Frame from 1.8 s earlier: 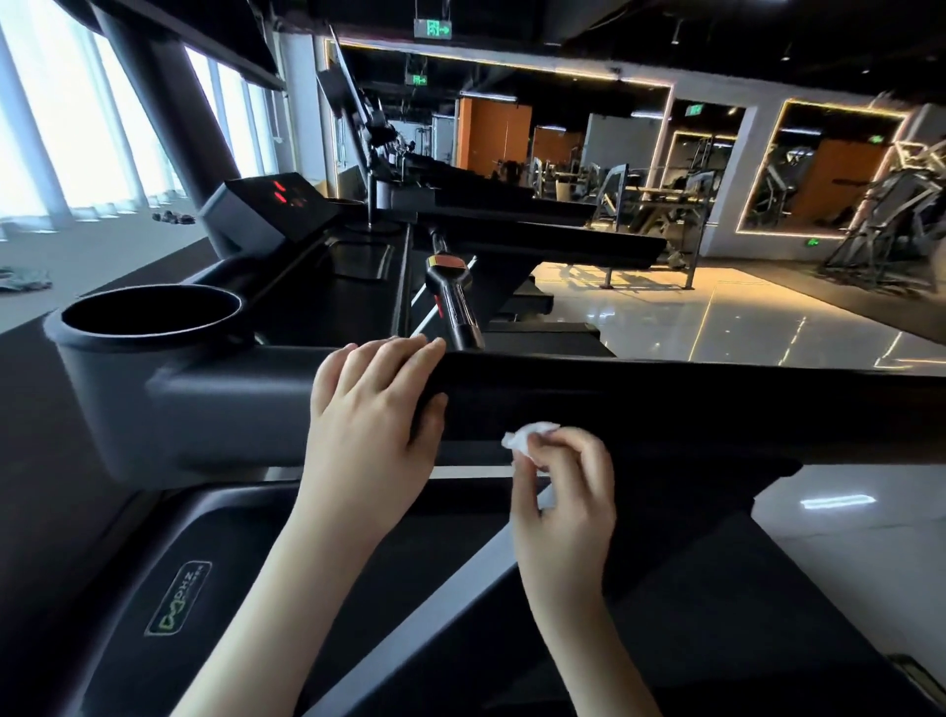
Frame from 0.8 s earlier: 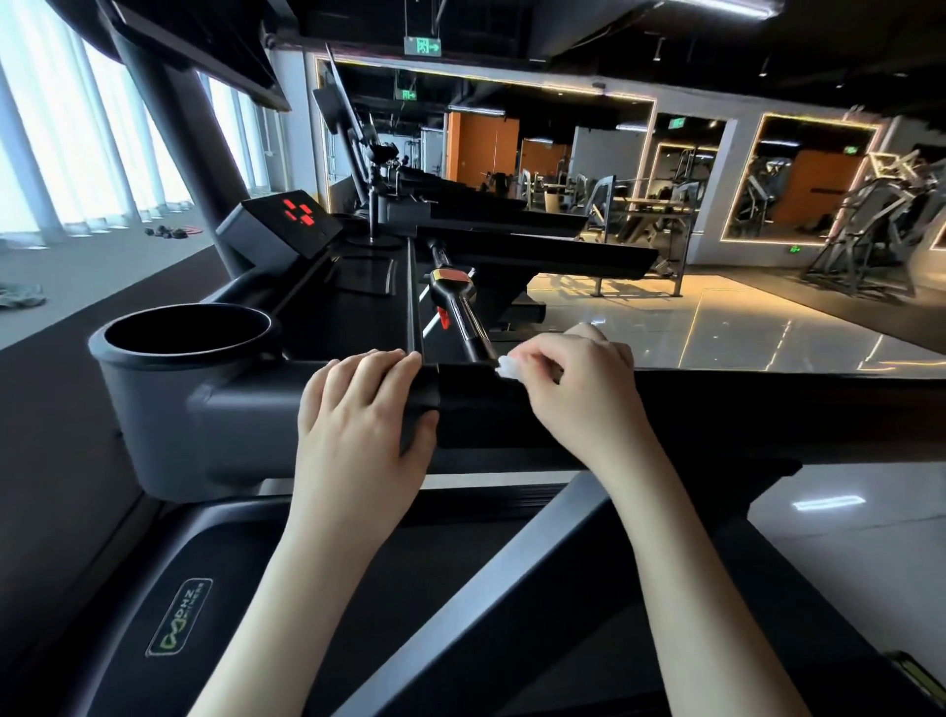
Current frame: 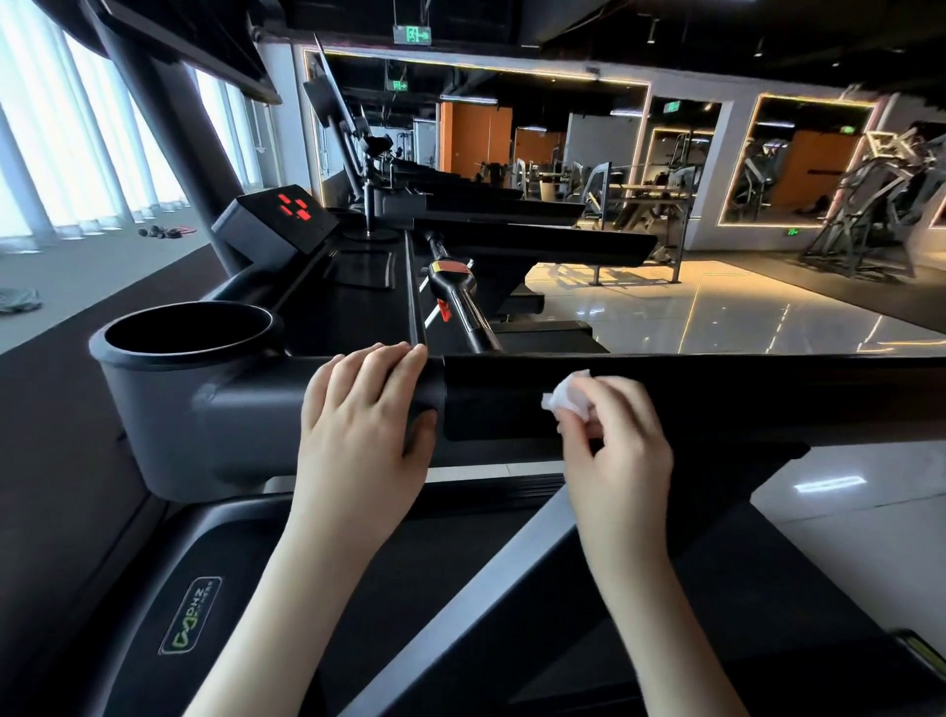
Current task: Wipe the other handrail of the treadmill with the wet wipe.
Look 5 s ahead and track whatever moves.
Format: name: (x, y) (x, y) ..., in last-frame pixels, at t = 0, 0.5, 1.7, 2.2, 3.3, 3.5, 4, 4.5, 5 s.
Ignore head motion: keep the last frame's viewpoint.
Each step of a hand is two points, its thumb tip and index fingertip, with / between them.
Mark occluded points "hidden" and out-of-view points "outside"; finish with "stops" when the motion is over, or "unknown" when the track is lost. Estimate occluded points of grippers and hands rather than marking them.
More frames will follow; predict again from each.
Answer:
crumpled white wet wipe: (568, 396) (521, 430) (476, 375) (524, 415) (460, 343) (454, 345) (481, 366) (451, 434) (434, 358)
left hand: (421, 406)/(408, 349) (421, 409)/(411, 349) (389, 404)/(381, 351) (387, 402)/(379, 348) (379, 412)/(380, 347) (378, 411)/(381, 348) (366, 411)/(379, 348) (338, 413)/(347, 352) (338, 412)/(352, 354)
right hand: (574, 406)/(575, 393) (529, 436)/(521, 416) (490, 365)/(476, 364) (534, 424)/(527, 410) (492, 327)/(473, 357) (471, 330)/(457, 359) (485, 367)/(488, 356) (459, 443)/(452, 435) (453, 352)/(444, 346)

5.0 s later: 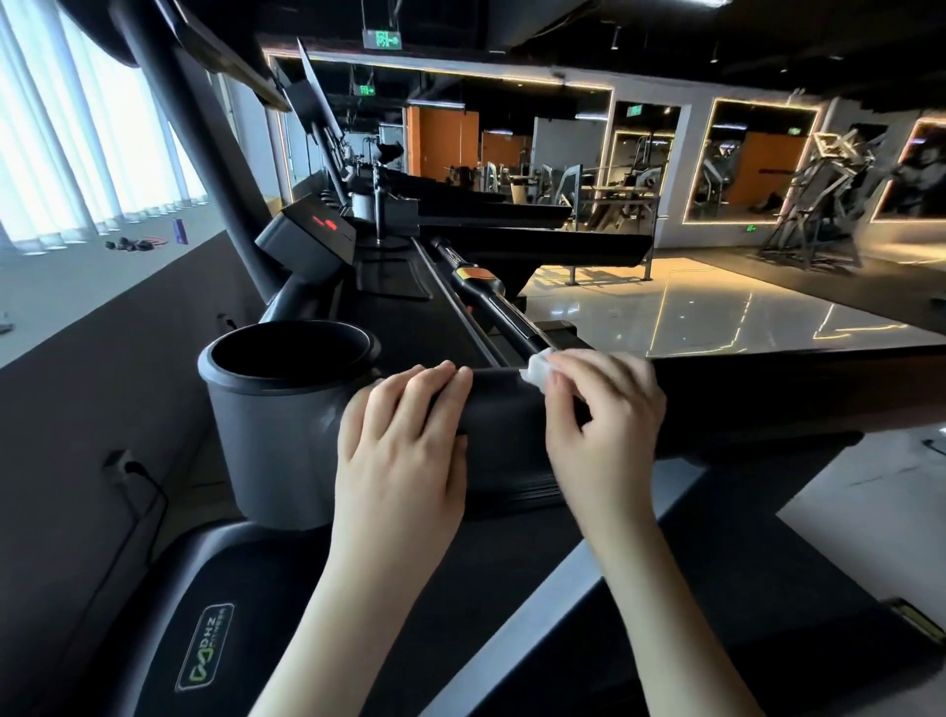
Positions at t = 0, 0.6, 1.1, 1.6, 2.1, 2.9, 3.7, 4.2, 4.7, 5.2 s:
crumpled white wet wipe: (538, 370) (516, 373) (533, 413) (506, 460) (495, 372) (492, 407) (494, 386) (452, 368) (496, 403) (444, 449)
left hand: (452, 429)/(453, 369) (451, 432)/(453, 372) (420, 440)/(407, 380) (388, 444)/(379, 379) (386, 442)/(365, 378) (388, 443)/(365, 378) (362, 442)/(368, 377) (358, 442)/(332, 362) (361, 438)/(335, 364) (349, 444)/(336, 363)
right hand: (562, 363)/(545, 356) (525, 362)/(515, 378) (553, 412)/(542, 414) (520, 466)/(514, 465) (516, 360)/(495, 367) (505, 411)/(500, 413) (507, 396)/(498, 380) (472, 348)/(443, 363) (503, 408)/(497, 412) (452, 457)/(446, 444)

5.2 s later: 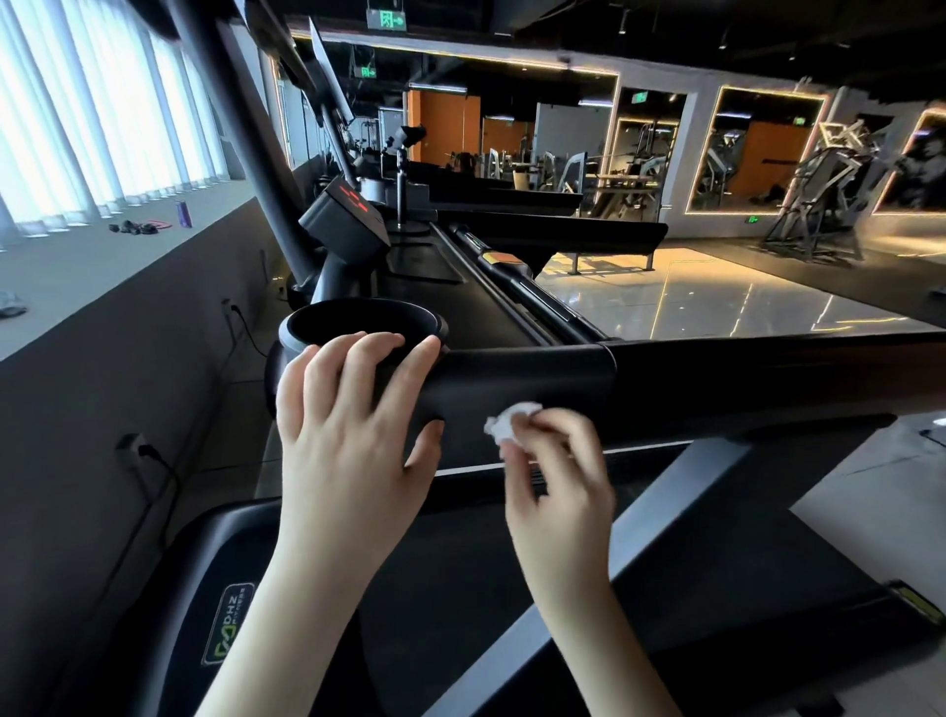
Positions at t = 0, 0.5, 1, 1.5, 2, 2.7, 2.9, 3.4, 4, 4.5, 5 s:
crumpled white wet wipe: (510, 423) (497, 339) (487, 376) (510, 414) (468, 355) (470, 367) (455, 416) (460, 390) (417, 453) (467, 369) (478, 410)
left hand: (423, 416)/(412, 338) (421, 420)/(414, 341) (404, 416)/(407, 334) (380, 414)/(374, 329) (377, 415)/(376, 330) (359, 414)/(376, 332) (352, 417)/(374, 334) (353, 410)/(361, 330) (347, 411)/(364, 336) (369, 400)/(365, 330) (394, 391)/(360, 335)
right hand: (519, 430)/(512, 418) (532, 322)/(500, 342) (500, 376)/(494, 370) (516, 423)/(513, 420) (495, 343)/(473, 351) (485, 359)/(480, 351) (468, 415)/(458, 412) (469, 401)/(469, 385) (427, 460)/(417, 451) (476, 384)/(471, 366) (487, 423)/(485, 421)

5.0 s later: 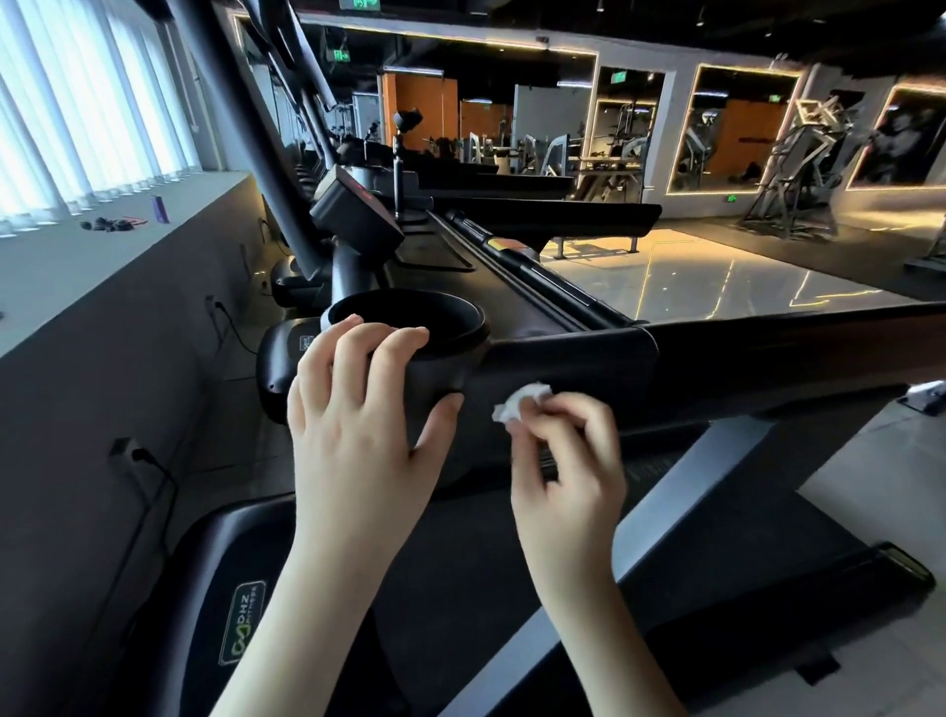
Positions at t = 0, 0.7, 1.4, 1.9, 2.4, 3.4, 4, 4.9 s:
crumpled white wet wipe: (520, 402) (565, 356) (597, 394) (582, 374) (632, 363) (679, 353) (662, 406) (682, 369)
left hand: (443, 387)/(405, 332) (451, 388)/(405, 331) (481, 385)/(457, 331) (488, 381)/(463, 336) (484, 406)/(513, 346) (535, 398)/(537, 337) (573, 390)/(559, 338) (630, 378)/(622, 327)
right hand: (530, 414)/(528, 413) (576, 366)/(571, 363) (605, 404)/(597, 411) (591, 386)/(585, 375) (641, 376)/(631, 368) (684, 368)/(680, 355) (668, 420)/(664, 419) (692, 381)/(690, 364)

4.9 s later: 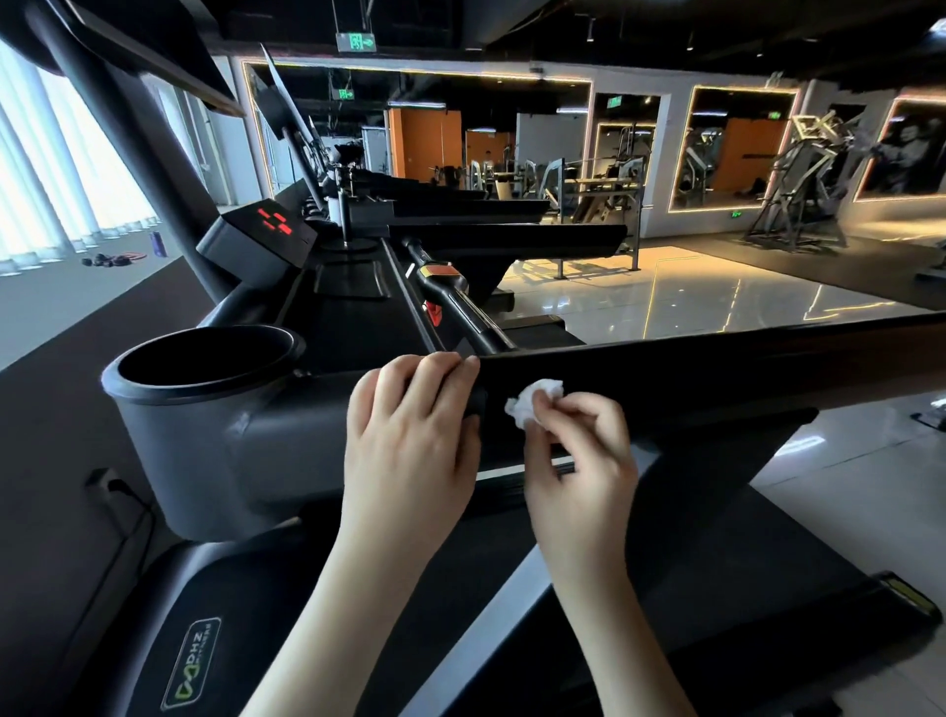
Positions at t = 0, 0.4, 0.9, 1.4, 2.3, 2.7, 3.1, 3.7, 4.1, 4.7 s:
crumpled white wet wipe: (532, 402) (558, 426) (552, 378) (590, 388) (619, 381) (616, 372) (599, 411) (643, 378) (627, 375) (633, 402)
left hand: (463, 413)/(461, 360) (468, 406)/(460, 360) (480, 406)/(455, 363) (480, 405)/(458, 361) (491, 403)/(459, 364) (497, 404)/(466, 365) (529, 399)/(504, 361) (529, 401)/(505, 365) (528, 402)/(509, 362) (545, 397)/(525, 364)
right hand: (542, 415)/(540, 396) (560, 438)/(557, 438) (566, 387)/(562, 380) (599, 398)/(612, 365) (621, 392)/(624, 376) (625, 380)/(618, 375) (615, 414)/(608, 420) (652, 390)/(651, 371) (646, 379)/(641, 353) (648, 407)/(639, 401)

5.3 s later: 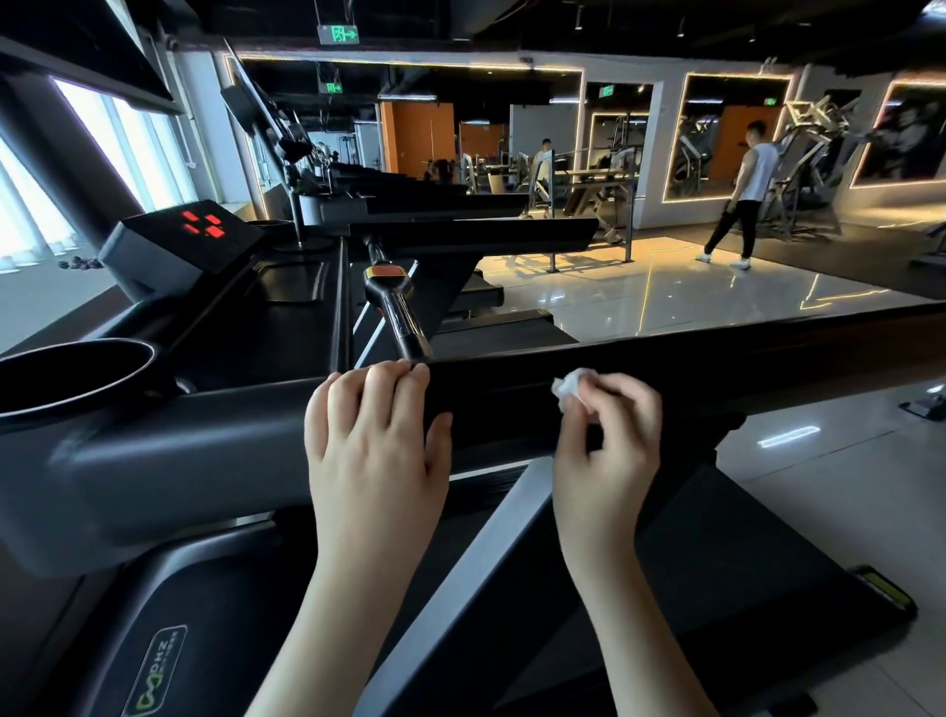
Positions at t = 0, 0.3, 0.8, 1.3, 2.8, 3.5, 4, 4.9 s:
crumpled white wet wipe: (572, 386) (598, 368) (568, 411) (607, 384) (670, 357) (687, 370) (637, 412) (712, 349)
left hand: (429, 410)/(407, 375) (429, 414)/(412, 375) (478, 412)/(462, 369) (479, 413)/(463, 373) (528, 396)/(508, 355) (545, 389)/(509, 358) (549, 396)/(510, 361) (616, 388)/(589, 347)
right hand: (582, 396)/(576, 381) (613, 372)/(606, 363) (578, 420)/(572, 419) (615, 393)/(611, 392) (682, 364)/(674, 362) (691, 376)/(688, 374) (646, 421)/(639, 419) (724, 358)/(721, 350)

